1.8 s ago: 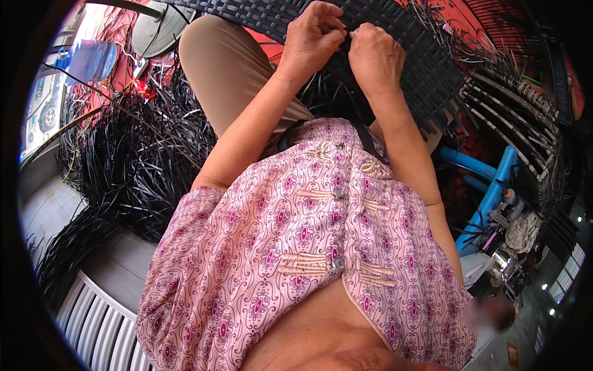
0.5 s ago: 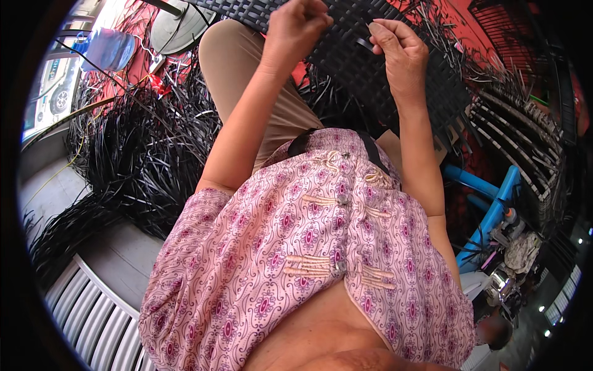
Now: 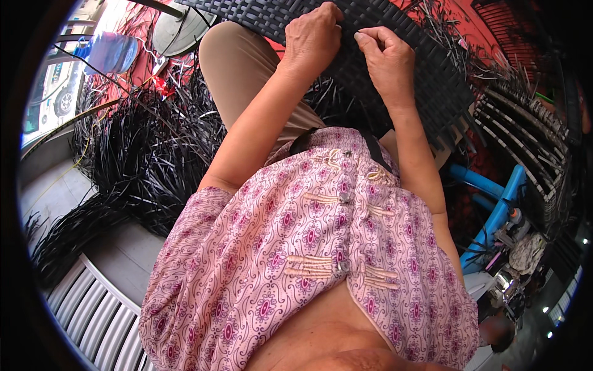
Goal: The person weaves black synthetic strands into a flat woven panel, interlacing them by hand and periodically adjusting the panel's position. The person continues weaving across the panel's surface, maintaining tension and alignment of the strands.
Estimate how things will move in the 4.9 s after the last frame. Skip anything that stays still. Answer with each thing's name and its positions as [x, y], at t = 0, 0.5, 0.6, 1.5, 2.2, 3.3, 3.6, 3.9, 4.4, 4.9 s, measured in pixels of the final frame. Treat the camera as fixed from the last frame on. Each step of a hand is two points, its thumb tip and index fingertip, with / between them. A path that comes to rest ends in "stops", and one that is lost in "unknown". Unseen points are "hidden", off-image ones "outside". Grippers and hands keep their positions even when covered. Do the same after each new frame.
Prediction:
black woven panel: [354, 45] [353, 41] [353, 41] [349, 32] [350, 32] [339, 36] [339, 36] [338, 33] [335, 27] [339, 26]
black weaving strand: [348, 30] [341, 26] [340, 25] [336, 29] [334, 28] outside [325, 4] [329, 11] [320, 13] [311, 9]
left hand: [335, 26]/[332, 15] [330, 24]/[329, 13] [329, 24]/[329, 14] [328, 29]/[325, 12] [325, 24]/[321, 10] [287, 2]/outside [305, 3]/outside [308, 16]/[300, 7] [310, 15]/[300, 4] [302, 11]/outside
right hand: [359, 34]/[361, 37] [349, 32]/[355, 38] [347, 31]/[354, 37] [343, 30]/[350, 35] [339, 28]/[347, 32] [309, 9]/outside [330, 8]/[330, 8] [344, 3]/[342, 7] [329, 11]/[333, 16] [321, 15]/[327, 20]

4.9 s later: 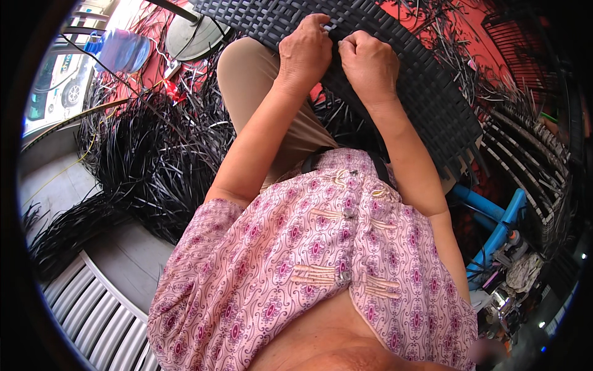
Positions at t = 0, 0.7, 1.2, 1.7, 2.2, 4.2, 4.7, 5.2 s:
black woven panel: [361, 54] [358, 51] [358, 51] [360, 51] [357, 51] [351, 48] [354, 47] [374, 75]
black weaving strand: [334, 32] [330, 37] [333, 37] [330, 34] [329, 37] [324, 38] [324, 35] [291, 20]
left hand: [324, 33]/[323, 19] [324, 35]/[321, 23] [328, 43]/[330, 22] [325, 36]/[321, 19] [325, 39]/[319, 22] [316, 38]/[314, 20] [309, 31]/[303, 20] [286, 14]/[279, 5]
right hand: [344, 40]/[349, 45] [336, 37]/[345, 44] [341, 33]/[346, 39] [336, 32]/[346, 38] [337, 38]/[344, 41] [333, 41]/[336, 30] [355, 69]/[367, 41] [478, 147]/[485, 146]

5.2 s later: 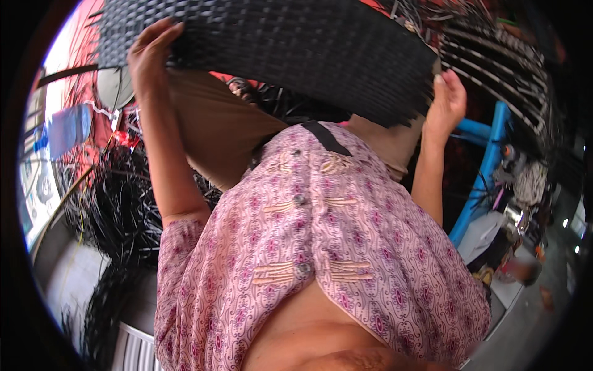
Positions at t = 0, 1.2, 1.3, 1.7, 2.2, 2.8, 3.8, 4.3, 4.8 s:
black woven panel: [287, 45] [292, 33] [294, 24] [316, 12] [312, 6] [303, 9] [315, 10] [310, 11] [305, 10]
black weaving strand: [187, 28] [180, 16] [194, 19] [224, 8] [288, 39] [292, 17] [283, 6] [281, 5] [282, 10]
left hand: [179, 25]/[170, 20] [172, 14]/[166, 11] [190, 15]/[183, 11] [215, 5]/[205, 1] [290, 49]/[280, 36] [275, 8]/[266, 4] [271, 6]/outside [273, 8]/outside [274, 12]/outside
right hand: [438, 76]/[447, 72] [433, 50]/[429, 45] [444, 45]/[439, 40] [464, 31]/[480, 31] [293, 52]/[291, 38] [310, 23]/[311, 27] [294, 9]/[301, 12] [289, 5]/[291, 5] [285, 4]/[296, 5]

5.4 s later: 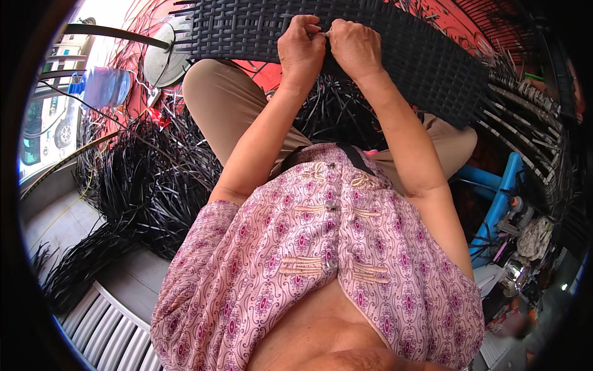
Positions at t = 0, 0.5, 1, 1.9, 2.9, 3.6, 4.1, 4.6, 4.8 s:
black weaving strand: [324, 33] [322, 37] [290, 20] [303, 24] [297, 27] [297, 28] [293, 33] [263, 29] [269, 22]
left hand: [317, 33]/[313, 22] [312, 35]/[306, 29] [281, 22]/[274, 17] [296, 28]/[288, 15] [291, 33]/[281, 13] [295, 30]/[285, 14] [285, 38]/[277, 26] [252, 30]/[241, 22] [258, 25]/[248, 16]
right hand: [329, 30]/[339, 34] [329, 38]/[335, 30] [299, 24]/[296, 18] [311, 28]/[312, 24] [304, 28]/[306, 28] [299, 25]/[300, 17] [302, 43]/[302, 24] [268, 36]/[268, 28] [277, 24]/[278, 24]

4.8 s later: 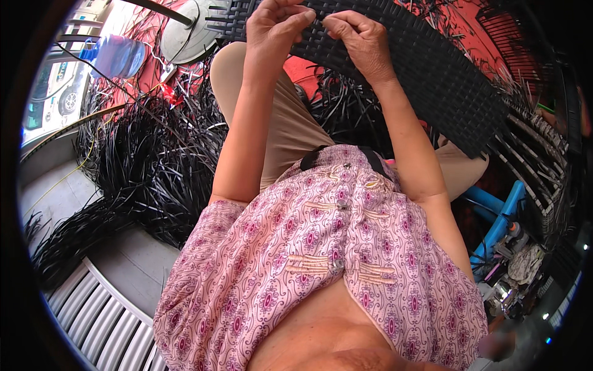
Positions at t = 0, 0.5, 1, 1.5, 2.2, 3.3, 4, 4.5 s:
black weaving strand: [320, 16] [326, 19] [322, 19] [320, 25] [321, 24] [277, 13] [302, 13] [297, 11]
left hand: [308, 16]/[298, 5] [318, 21]/[311, 10] [314, 19]/[310, 9] [315, 23]/[309, 10] [316, 26]/[313, 14] [239, 15]/[237, 9] [294, 16]/[287, 6] [287, 11]/[283, 2]
right hand: [328, 20]/[328, 20] [336, 21]/[337, 25] [331, 26]/[337, 32] [327, 22]/[334, 25] [323, 22]/[333, 25] [319, 33]/[328, 11] [311, 11]/[309, 14] [304, 15]/[305, 12]

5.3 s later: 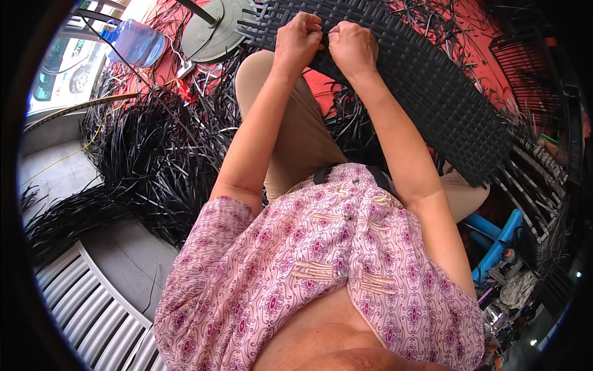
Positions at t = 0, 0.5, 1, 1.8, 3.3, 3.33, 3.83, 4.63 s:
black woven panel: [403, 71] [405, 72] [392, 65] [395, 72] [396, 69] stops
black weaving strand: [325, 33] [327, 32] [325, 32] [323, 31] [308, 25] [309, 26] [310, 24] [285, 21]
left hand: [319, 32]/[318, 21] [322, 30]/[315, 18] [320, 31]/[316, 23] [320, 29]/[314, 22] [293, 21]/[284, 18] [292, 21]/[282, 18] [297, 19]/[289, 20] [259, 8]/[251, 10]
right hand: [333, 31]/[335, 32] [331, 29]/[336, 32] [327, 36]/[334, 33] [331, 41]/[330, 36] [335, 42]/[332, 27] [335, 42]/[333, 27] [323, 33]/[325, 17] [312, 33]/[313, 29]

